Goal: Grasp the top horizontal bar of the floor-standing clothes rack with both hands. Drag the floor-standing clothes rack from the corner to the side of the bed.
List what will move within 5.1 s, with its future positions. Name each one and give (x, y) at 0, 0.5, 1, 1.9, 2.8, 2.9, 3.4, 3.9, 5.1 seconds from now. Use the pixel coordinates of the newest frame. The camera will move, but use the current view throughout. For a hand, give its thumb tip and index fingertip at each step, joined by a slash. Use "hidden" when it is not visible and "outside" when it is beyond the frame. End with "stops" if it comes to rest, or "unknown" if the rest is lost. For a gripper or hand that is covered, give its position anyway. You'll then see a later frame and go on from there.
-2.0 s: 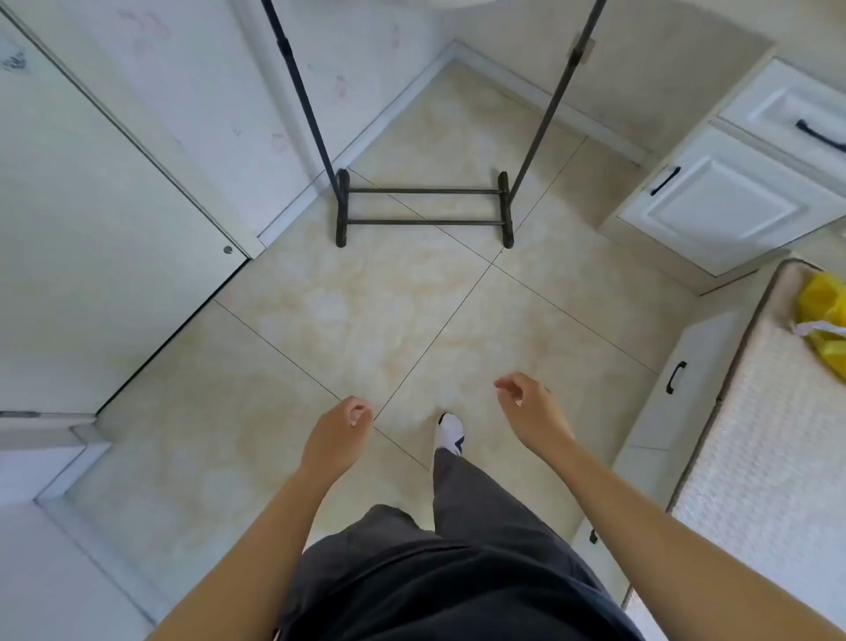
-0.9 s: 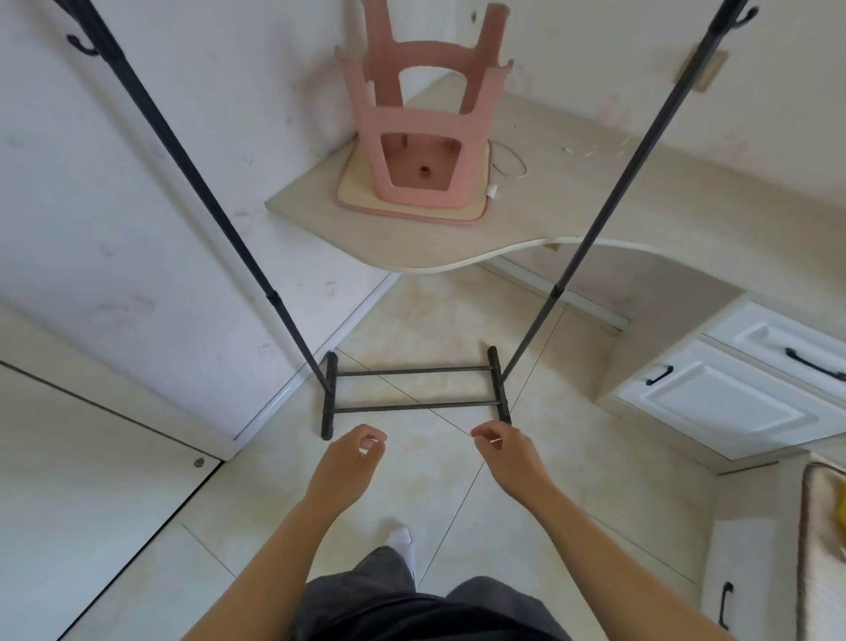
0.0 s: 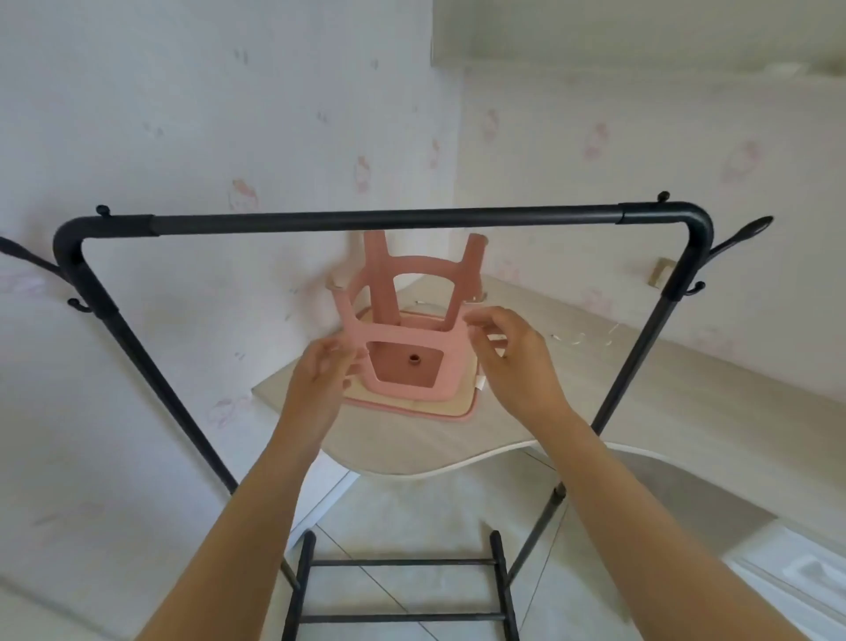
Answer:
black metal clothes rack: (390, 219) (388, 214) (388, 221) (437, 228) (529, 266) (548, 273) (685, 322) outside hidden
left hand: (354, 345)/(355, 338) (300, 200)/(302, 206) (299, 199)/(295, 203) (358, 201)/(347, 206) (442, 219)/(436, 228) (459, 224)/(451, 229) (569, 250)/(565, 259) (772, 324)/(775, 334) unknown
right hand: (477, 329)/(464, 320) (449, 231)/(451, 202) (478, 235)/(485, 232) (554, 253)/(542, 254) (689, 323)/(679, 330) (724, 335)/(714, 341) outside outside unknown

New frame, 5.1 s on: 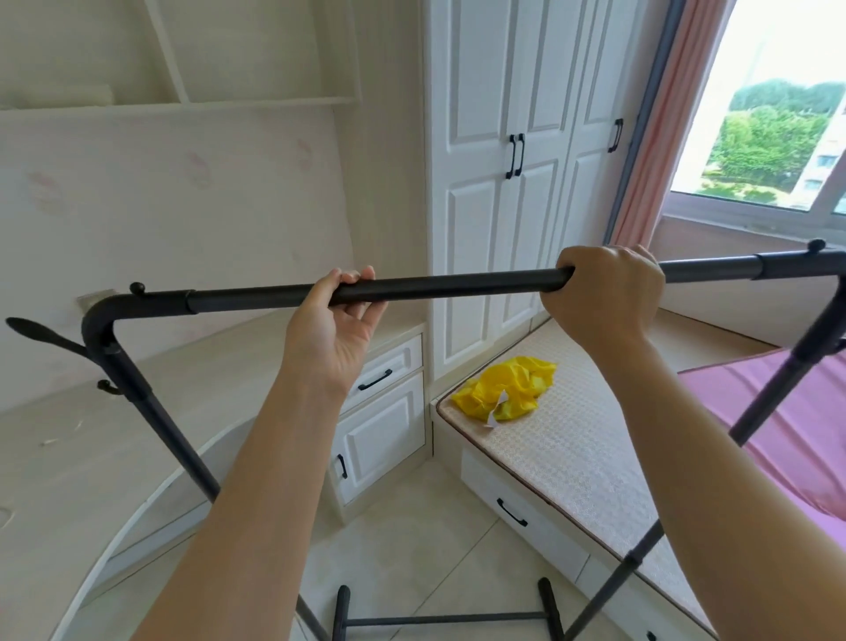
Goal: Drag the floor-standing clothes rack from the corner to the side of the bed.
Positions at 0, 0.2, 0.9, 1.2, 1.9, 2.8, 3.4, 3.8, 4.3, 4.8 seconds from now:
black metal clothes rack: (463, 284) (503, 281) (587, 272) (633, 277) (809, 320) outside hidden hidden hidden hidden
left hand: (344, 272)/(342, 284) (390, 266)/(389, 275) (479, 245)/(480, 251) (526, 242)/(526, 250) (670, 264)/(670, 268) outside outside unknown
right hand: (562, 276)/(559, 291) (601, 273)/(600, 289) (721, 294)/(716, 303) (784, 308)/(779, 320) outside outside unknown

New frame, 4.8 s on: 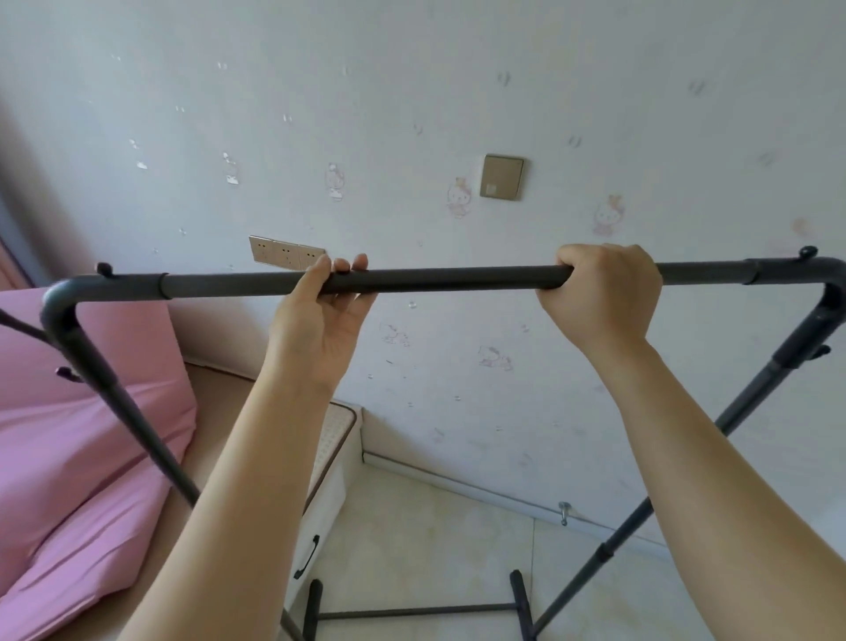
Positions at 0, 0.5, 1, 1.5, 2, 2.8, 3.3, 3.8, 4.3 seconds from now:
black metal clothes rack: (452, 279) (475, 257) (504, 228) (508, 214) (497, 198) (482, 186) (478, 183) stops
left hand: (332, 257)/(335, 263) (366, 231)/(368, 235) (410, 203)/(410, 206) (421, 192)/(420, 194) (422, 177)/(421, 177) (419, 167)/(416, 167) stops
right hand: (573, 283)/(578, 294) (583, 266)/(586, 277) (595, 243)/(595, 248) (589, 227)/(588, 232) (572, 213)/(567, 213) (554, 192)/(551, 200) (549, 185)/(537, 190) (549, 178)/(537, 182) (541, 185)/(530, 185)

